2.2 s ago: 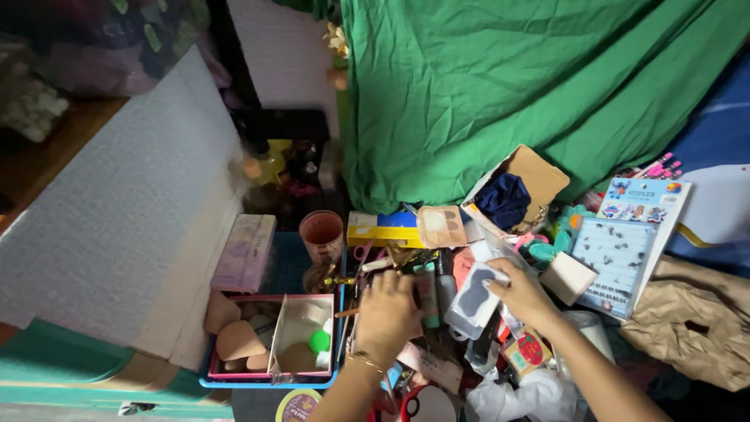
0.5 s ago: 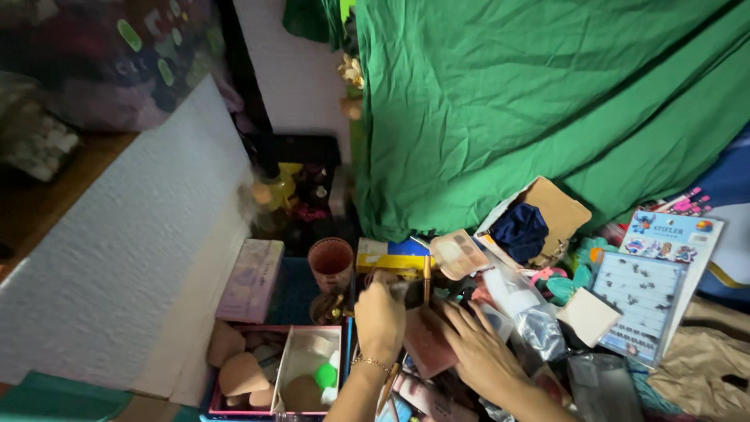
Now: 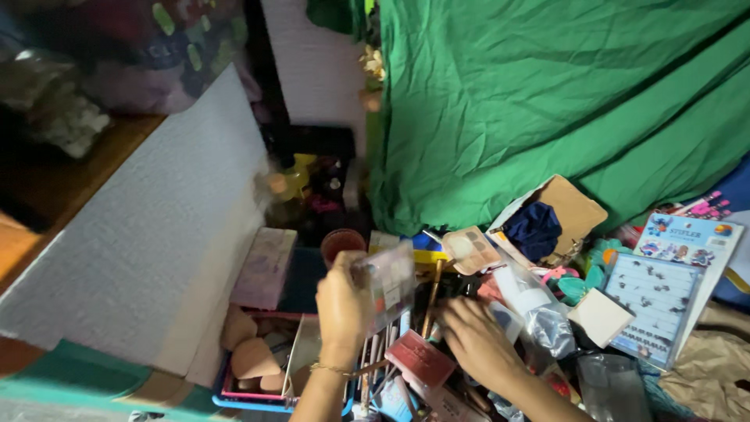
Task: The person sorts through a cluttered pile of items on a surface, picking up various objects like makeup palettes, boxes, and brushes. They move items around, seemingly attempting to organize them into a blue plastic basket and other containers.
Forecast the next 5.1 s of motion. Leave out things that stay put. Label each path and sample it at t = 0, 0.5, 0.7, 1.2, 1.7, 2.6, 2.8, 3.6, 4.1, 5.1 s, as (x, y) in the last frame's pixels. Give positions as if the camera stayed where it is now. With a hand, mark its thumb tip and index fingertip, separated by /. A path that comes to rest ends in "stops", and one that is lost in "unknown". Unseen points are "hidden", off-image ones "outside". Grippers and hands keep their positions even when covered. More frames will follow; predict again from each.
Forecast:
multicolor eyeshadow palette in clear case: (388, 282) (386, 304) (345, 299) (279, 298) (230, 259) (239, 260) (259, 262) (276, 269) (284, 264) hidden
lilac and pink palette box: (265, 267) (265, 267) (265, 267) (265, 267) (289, 297) (362, 256) (368, 259) (359, 258) (332, 270) (313, 284)
left hand: (362, 269)/(361, 256) (358, 314)/(339, 273) (398, 327)/(381, 279) (237, 325)/(239, 308) (211, 292)/(184, 267) (225, 290)/(207, 272) (257, 287)/(239, 270) (280, 294)/(254, 282) (290, 291)/(266, 272) (240, 271)/(225, 264)
right hand: (450, 334)/(443, 310) (408, 279)/(402, 269) (403, 279)/(390, 275) (327, 275)/(309, 278) (289, 277)/(285, 289) (377, 267)/(383, 258) (387, 270)/(393, 262) (376, 269)/(378, 262) (345, 283)/(353, 277) (320, 295)/(334, 285)

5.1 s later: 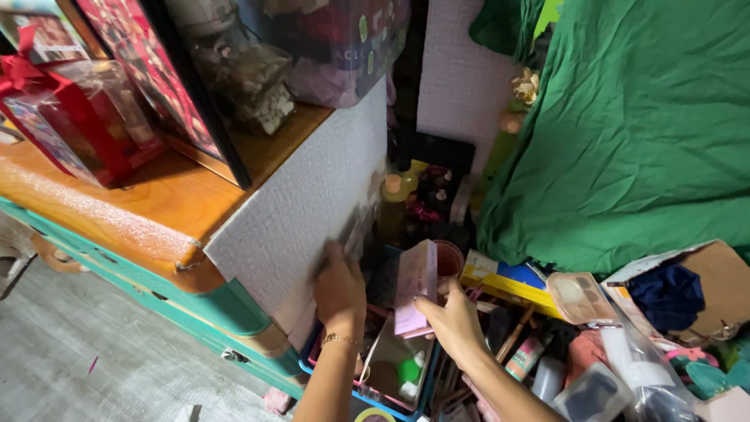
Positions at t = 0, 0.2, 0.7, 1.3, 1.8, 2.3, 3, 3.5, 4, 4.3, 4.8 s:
multicolor eyeshadow palette in clear case: hidden hidden (404, 277) (385, 266) (389, 267) (387, 270) (384, 273) (376, 274) hidden hidden hidden
lilac and pink palette box: (416, 288) (425, 288) (453, 276) (446, 277) (428, 279) (386, 259) (358, 292) (343, 255) (385, 239) (390, 243) (394, 250)
left hand: (351, 257)/(339, 246) (356, 271)/(341, 257) (397, 294)/(391, 269) (387, 297)/(358, 260) (385, 285)/(368, 263) (365, 252)/(343, 223) (347, 275)/(337, 258) (335, 259)/(317, 239) (378, 236)/(373, 223) (388, 243)/(386, 236) (388, 264)/(381, 260)
right hand: (419, 301)/(432, 294) (430, 299)/(443, 297) (461, 288)/(469, 287) (453, 288)/(462, 288) (435, 291)/(442, 288) (402, 277)/(400, 263) (396, 272)/(390, 271) (386, 261)/(363, 269) (403, 266)/(379, 272) (403, 262)/(378, 263) (402, 257)/(380, 259)

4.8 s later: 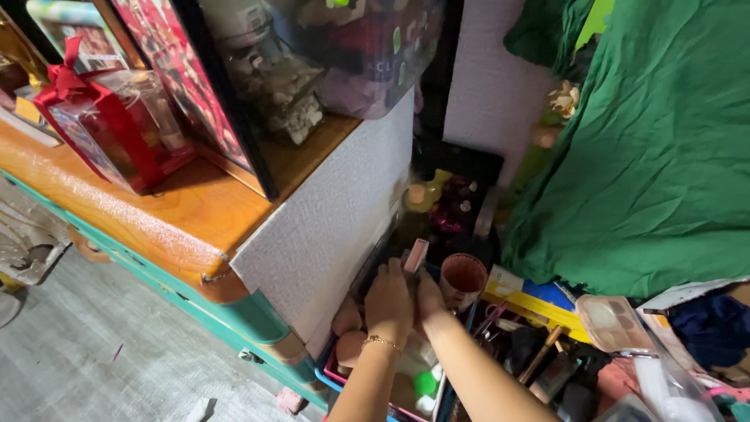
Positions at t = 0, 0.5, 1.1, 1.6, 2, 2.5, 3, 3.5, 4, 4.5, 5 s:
multicolor eyeshadow palette in clear case: hidden hidden hidden (394, 286) (395, 282) (396, 278) (401, 277) (404, 268) stops
lilac and pink palette box: (414, 260) (416, 267) (415, 263) (412, 271) (415, 253) (406, 206) (415, 222) (416, 222) (412, 220) (409, 225) (401, 224)
left hand: (408, 275)/(400, 270) (398, 273)/(389, 252) (408, 269)/(399, 253) (387, 243)/(389, 231) (428, 267)/(414, 251) (389, 211)/(408, 190) (405, 207)/(419, 188) (418, 200)/(419, 187) (409, 194)/(417, 183) (408, 223)/(414, 204) (382, 269)/(381, 253)
right hand: (420, 267)/(398, 268) (427, 268)/(408, 267) (432, 273)/(408, 275) (435, 276)/(422, 280) (434, 282)/(415, 283) (417, 283)/(413, 274) (402, 283)/(412, 267) (375, 285)/(390, 272) (377, 291)/(409, 271) (377, 294)/(406, 279) (399, 265)/(414, 254)

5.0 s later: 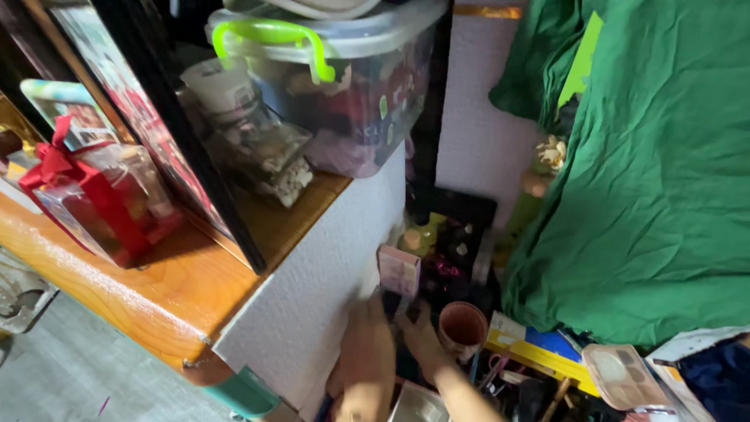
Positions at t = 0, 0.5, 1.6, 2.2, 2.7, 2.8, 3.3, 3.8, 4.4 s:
multicolor eyeshadow palette in clear case: (400, 316) (394, 327) (392, 327) (398, 323) (397, 333) stops
reddish pink blush compact: hidden hidden hidden hidden outside outside outside outside (459, 347)
left hand: (379, 324)/(378, 306) (373, 355)/(362, 322) (386, 368)/(365, 325) (397, 370)/(375, 323) (524, 349)/(499, 306) (600, 395)/(576, 333) outside outside (445, 351)/(437, 336)
right hand: (398, 317)/(413, 302) (395, 325)/(405, 302) (398, 327)/(404, 310) (384, 310)/(371, 318) (601, 332)/(532, 328) (629, 337)/(559, 329) (638, 403)/(602, 386) outside/(544, 406) (483, 355)/(480, 312)

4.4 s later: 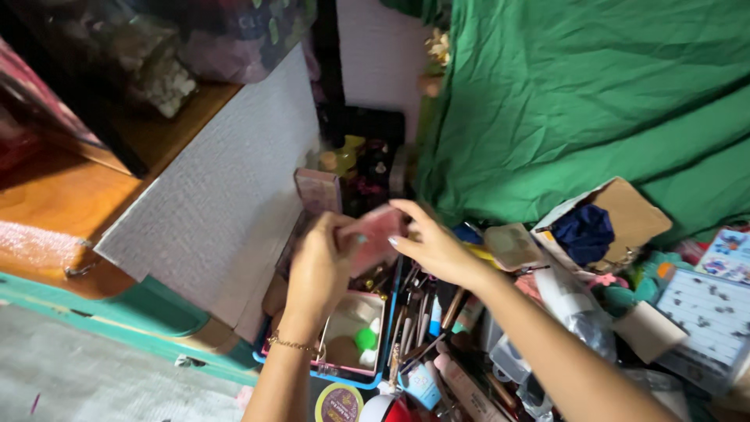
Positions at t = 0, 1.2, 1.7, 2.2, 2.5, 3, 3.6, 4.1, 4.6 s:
reddish pink blush compact: (373, 238) (332, 257) (337, 260) (342, 262) (346, 253) stops
small beige contour palette: (512, 246) (512, 246) (512, 246) (512, 246) (512, 246) (520, 250) (449, 219) (331, 243) (340, 244)
left hand: (357, 240)/(349, 229) (314, 267)/(307, 255) (318, 255)/(305, 239) (331, 250)/(314, 235) (407, 236)/(399, 228) (500, 253)/(478, 254) (438, 227)/(426, 207) (326, 244)/(317, 228) (336, 265)/(334, 241)
right hand: (395, 243)/(392, 209) (334, 253)/(326, 262) (334, 238)/(315, 244) (343, 246)/(333, 249) (429, 233)/(412, 233) (560, 253)/(550, 246) (482, 240)/(468, 223) (356, 245)/(342, 250) (350, 232)/(334, 239)

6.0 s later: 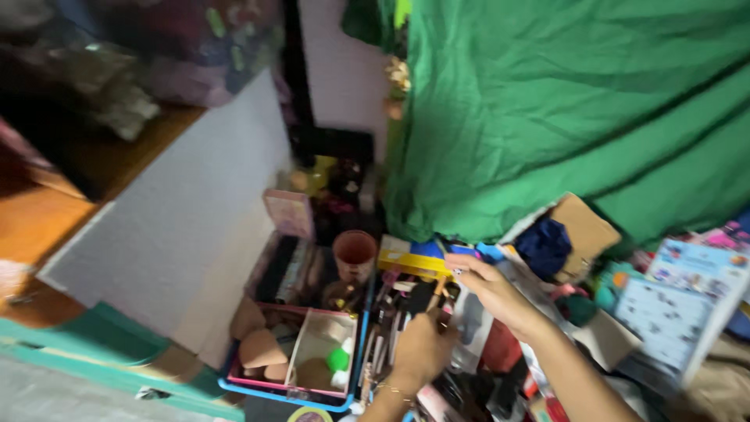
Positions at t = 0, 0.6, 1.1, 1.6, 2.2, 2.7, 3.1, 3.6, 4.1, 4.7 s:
clear plastic case with dark insert: (470, 324) (265, 256) (282, 256) (293, 257) (295, 256) (300, 258) (297, 260) (298, 267) (300, 264) (301, 274)
left hand: (456, 330)/(448, 325) (261, 281)/(255, 276) (281, 276)/(271, 259) (302, 280)/(290, 266) (308, 293)/(293, 266) (303, 280)/(292, 269) (295, 281)/(286, 276) (302, 290)/(295, 275) (306, 287)/(301, 279) (302, 295)/(302, 293)
right hand: (460, 274)/(446, 260) (322, 274)/(304, 268) (323, 279)/(307, 272) (330, 275)/(321, 270) (324, 273)/(321, 267) (319, 276)/(314, 271) (322, 270)/(317, 268) (324, 270)/(315, 265) (321, 268)/(315, 261) (322, 267)/(310, 261)

